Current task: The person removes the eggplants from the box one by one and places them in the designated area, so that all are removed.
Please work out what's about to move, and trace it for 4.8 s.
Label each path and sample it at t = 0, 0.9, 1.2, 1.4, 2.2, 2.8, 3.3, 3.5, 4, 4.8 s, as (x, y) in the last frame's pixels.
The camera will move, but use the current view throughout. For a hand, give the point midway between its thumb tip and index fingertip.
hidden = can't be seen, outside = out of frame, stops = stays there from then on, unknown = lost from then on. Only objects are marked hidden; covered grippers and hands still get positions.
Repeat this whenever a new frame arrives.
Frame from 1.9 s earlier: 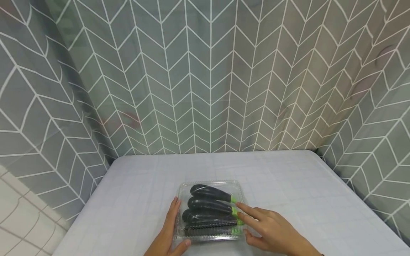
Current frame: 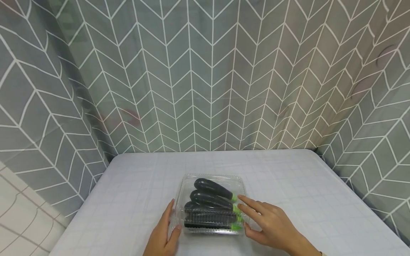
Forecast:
clear plastic clamshell box: (211, 205) (214, 202) (213, 202) (214, 200) stops
left hand: (175, 215) (180, 218) (180, 217) (180, 218) (182, 217) (183, 219) (183, 219) (182, 218) (182, 213) (183, 213)
right hand: (241, 217) (248, 187) (246, 184) (244, 184) (241, 179) (240, 178) (238, 180) (238, 181) (238, 181) (240, 178)

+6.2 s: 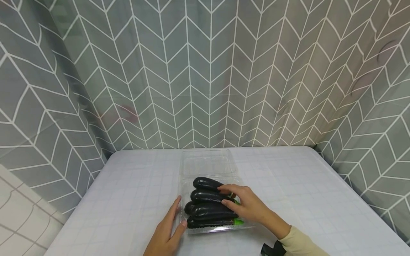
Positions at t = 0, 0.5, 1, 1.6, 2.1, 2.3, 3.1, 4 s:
dark purple eggplant: (214, 197) (215, 196) (217, 193) (223, 186) (229, 177) (232, 174) (243, 162) (251, 154)
right hand: (219, 198) (220, 196) (224, 193) (229, 187) (235, 178) (238, 175) (249, 161) (258, 154)

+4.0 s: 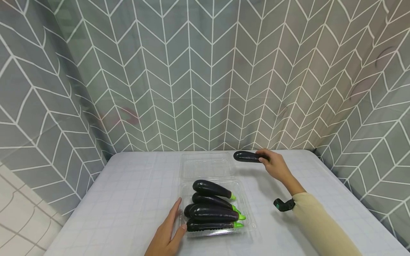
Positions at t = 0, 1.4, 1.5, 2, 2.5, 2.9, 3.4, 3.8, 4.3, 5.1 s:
dark purple eggplant: (251, 157) (256, 161) stops
right hand: (258, 157) (262, 161) (262, 161) (260, 162) (260, 162) (260, 160) (253, 159) (244, 161) (235, 168) (221, 185)

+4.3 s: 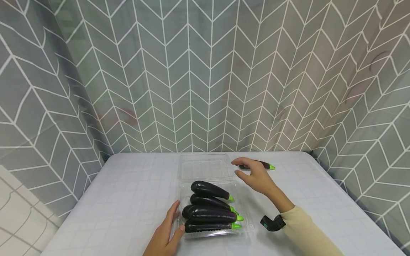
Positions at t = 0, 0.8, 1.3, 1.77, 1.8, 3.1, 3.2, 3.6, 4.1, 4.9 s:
dark purple eggplant: (211, 189) (211, 189) (211, 189) (211, 189) (211, 189) (212, 185) (212, 185) (215, 183) (222, 176) (233, 171)
right hand: (233, 169) (219, 186) (215, 191) (215, 193) (214, 193) (215, 187) (216, 187) (218, 184) (226, 177) (236, 170)

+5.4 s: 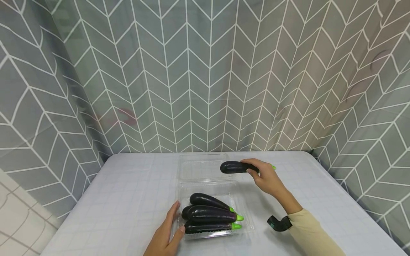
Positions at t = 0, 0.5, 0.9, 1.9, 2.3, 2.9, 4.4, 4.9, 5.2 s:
dark purple eggplant: (241, 168) (247, 165) (251, 166) (256, 170) stops
right hand: (244, 168) (250, 165) (255, 165) (260, 169) (261, 171) (261, 172) (262, 169) (256, 164) (249, 165)

